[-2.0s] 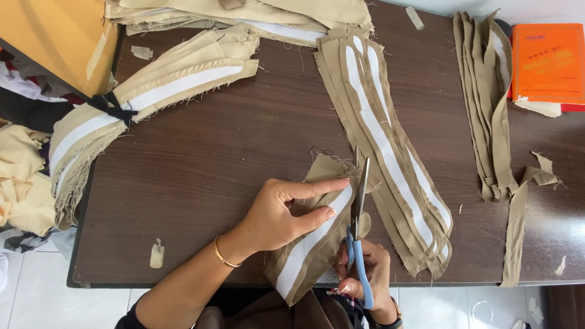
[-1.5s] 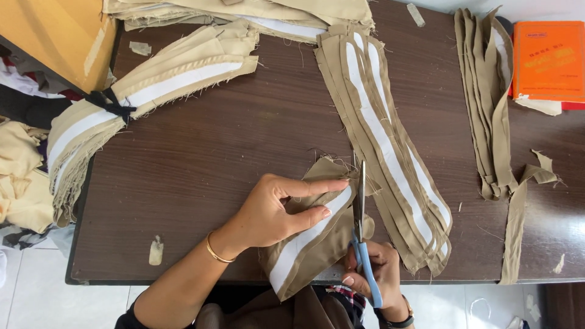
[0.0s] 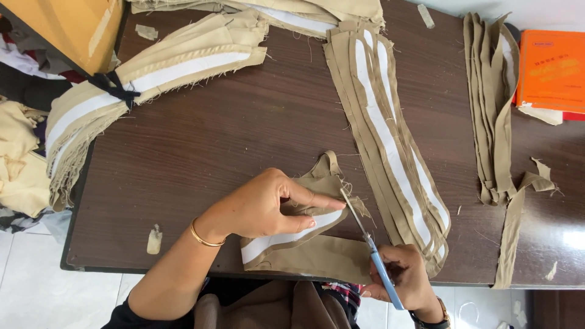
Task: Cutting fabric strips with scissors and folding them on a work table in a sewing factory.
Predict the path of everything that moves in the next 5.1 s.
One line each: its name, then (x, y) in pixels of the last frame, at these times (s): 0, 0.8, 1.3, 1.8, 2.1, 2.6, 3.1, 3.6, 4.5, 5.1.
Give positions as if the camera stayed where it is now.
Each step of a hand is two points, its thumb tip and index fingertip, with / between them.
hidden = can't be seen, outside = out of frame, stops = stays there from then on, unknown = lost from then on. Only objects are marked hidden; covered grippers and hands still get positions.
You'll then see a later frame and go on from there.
blue-handled scissors: (368, 240) (365, 238) (363, 235) (369, 237) (366, 234) (373, 212) (372, 227) (454, 163) (471, 164) (471, 164)
khaki fabric strip with white lining: (270, 251) (268, 249) (266, 249) (268, 251) (266, 251) (276, 277) (256, 273) (240, 269) (308, 324) (248, 295)
stack of khaki strips with white lining: (388, 146) (388, 146) (388, 146) (388, 146) (388, 146) (388, 146) (388, 146) (388, 146) (392, 156) (211, 158)
left hand: (312, 222)/(340, 208) (312, 222)/(339, 216) (312, 222)/(339, 216) (314, 229)/(342, 226) (315, 229)/(342, 226) (148, 293)/(230, 319) unknown
right hand: (360, 293)/(377, 281) (355, 290)/(368, 277) (347, 272)/(374, 275) (359, 286)/(379, 276) (352, 273)/(378, 272) (361, 244)/(386, 252) (367, 253)/(372, 251) (460, 193)/(461, 191) (386, 169)/(426, 142) (207, 184)/(235, 159)

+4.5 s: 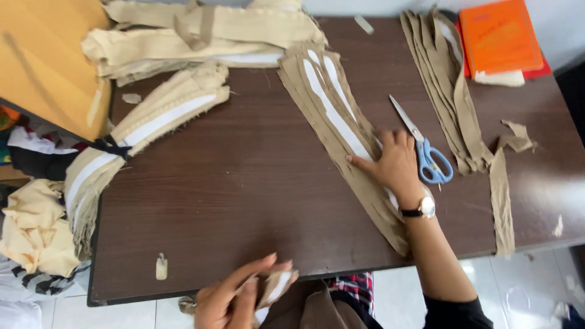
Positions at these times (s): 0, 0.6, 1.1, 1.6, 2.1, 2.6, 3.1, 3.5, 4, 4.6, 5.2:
khaki fabric strip with white lining: (272, 291) (229, 282) (202, 277) (331, 227) (321, 226) (312, 240) (303, 243) (311, 234) (306, 235) (308, 236) (375, 198)
stack of khaki strips with white lining: (356, 146) (197, 182) (171, 182) stops
right hand: (349, 158)/(381, 127) (193, 203)/(215, 178) (236, 229)/(246, 220) (352, 205)/(351, 196) (340, 212)/(344, 211) (340, 205)/(338, 201) (355, 211)/(346, 217) (356, 204)/(350, 208) (344, 201)/(350, 191) (354, 203)/(361, 195) (478, 168)/(477, 185)

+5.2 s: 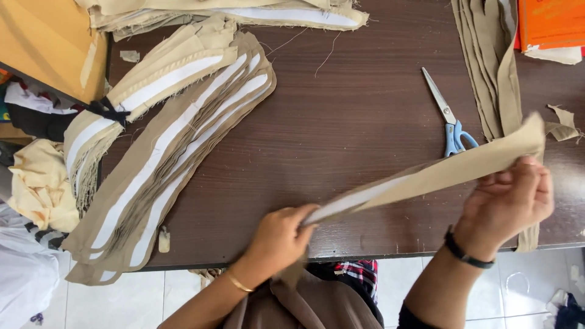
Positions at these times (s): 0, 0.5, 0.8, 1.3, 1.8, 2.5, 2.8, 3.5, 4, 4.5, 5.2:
khaki fabric strip with white lining: (393, 189) (342, 183) (346, 191) (350, 193) (356, 194) (363, 203) (330, 228) (314, 228) (315, 224) (300, 232) (272, 203)
left hand: (314, 226)/(320, 211) (257, 183)/(258, 193) (281, 205)/(276, 183) (288, 200)/(280, 178) (288, 195)/(287, 193) (288, 194)/(295, 191) (295, 211)/(305, 206) (293, 187)/(297, 195) (263, 183)/(271, 186) (237, 174)/(247, 177) (199, 182)/(213, 167)
right hand: (520, 163)/(516, 184) (377, 182)/(401, 165) (281, 202)/(276, 201) (286, 201)/(294, 213) (293, 193)/(292, 182) (317, 197)/(304, 192) (344, 213)/(319, 211) (309, 228)/(316, 227) (325, 210)/(323, 212) (317, 251)/(315, 229) (308, 237)/(305, 185)

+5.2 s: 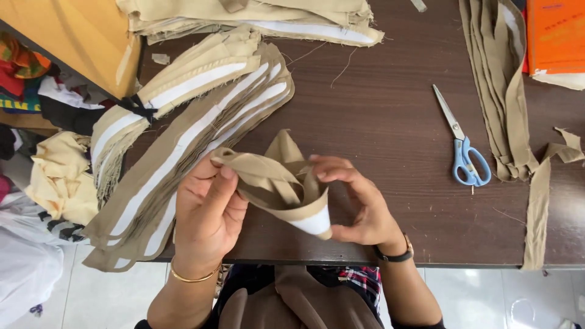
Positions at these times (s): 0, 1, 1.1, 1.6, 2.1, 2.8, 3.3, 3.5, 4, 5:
khaki fabric strip with white lining: (292, 196) (290, 187) (295, 196) (331, 235) (340, 233) (350, 234) (355, 228) (310, 204) (313, 172) (346, 142)
left hand: (229, 172)/(242, 159) (193, 148)/(196, 146) (207, 150)/(211, 152) (286, 182)/(292, 186) (315, 192)/(322, 191) (328, 248)/(325, 239) (323, 196)/(325, 190) (255, 168)/(258, 153) (213, 100)/(226, 82) (356, 30)/(351, 30)
right hand: (323, 231)/(323, 183) (376, 222)/(368, 224) (348, 235)/(351, 229) (317, 174)/(314, 176) (330, 163)/(326, 167) (364, 144)/(355, 164) (333, 191)/(330, 201) (340, 219)/(332, 221) (406, 225)/(403, 227) (373, 215)/(367, 226)

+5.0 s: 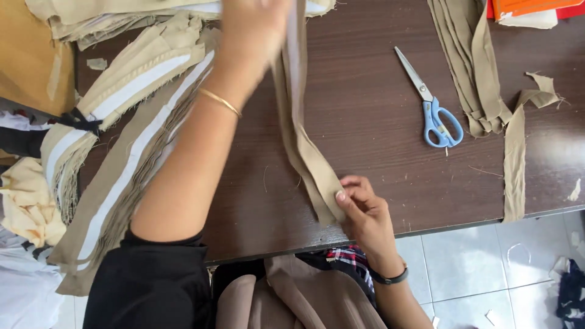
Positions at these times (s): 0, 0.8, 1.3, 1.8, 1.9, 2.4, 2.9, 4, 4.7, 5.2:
blue-handled scissors: (427, 97) (427, 97) (427, 97) (427, 97) (427, 97) (427, 97) (427, 97) (421, 117) (350, 159) (349, 174)
khaki fabric strip with white lining: (294, 123) (301, 124) (302, 125) (297, 123) (298, 127) (307, 122) (307, 99) (309, 107) stops
left hand: outside (305, 151)/(305, 153) (312, 154)/(304, 156) (293, 159)/(281, 163) (296, 166)/(290, 165) (303, 165)/(286, 163) (303, 173)/(314, 146) (309, 201)/(312, 143) (306, 210)/(305, 134) (305, 213)/(301, 132)
right hand: (338, 194)/(335, 206) (303, 197)/(293, 212) (304, 211)/(309, 230) (320, 177)/(319, 179) (315, 134)/(308, 131) (306, 119)/(310, 117) (298, 97)/(311, 71) (391, 121)/(408, 110) (310, 169)/(329, 156) (315, 186)/(306, 164)

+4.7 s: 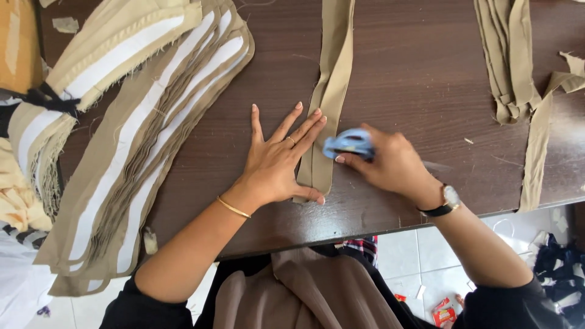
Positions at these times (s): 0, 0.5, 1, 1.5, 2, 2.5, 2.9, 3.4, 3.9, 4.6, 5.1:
blue-handled scissors: (377, 152) (373, 167) (377, 175) (375, 187) (381, 194) (379, 191) (402, 177) (381, 192) (395, 167) (378, 186) (375, 193)
khaki fabric strip with white lining: (331, 91) (329, 94) (329, 95) (337, 79) (339, 77) (341, 79) (342, 84) (341, 89) (344, 90) stops
left hand: (325, 205)/(326, 121) (324, 210)/(321, 119) (323, 180)/(323, 124) (316, 195)/(326, 130) (319, 194)/(322, 127) (324, 198)/(338, 145) (330, 204)/(335, 145) (327, 206)/(334, 146) (329, 207)/(335, 147) (327, 207)/(335, 145) (325, 210)/(335, 147)
right hand: (332, 162)/(353, 148) (334, 179)/(325, 155) (332, 183)/(331, 155) (335, 183)/(330, 167) (340, 188)/(337, 170) (343, 188)/(337, 172) (362, 185)/(360, 173) (339, 198)/(359, 185) (349, 176)/(366, 129) (334, 194)/(354, 168) (330, 197)/(352, 174)

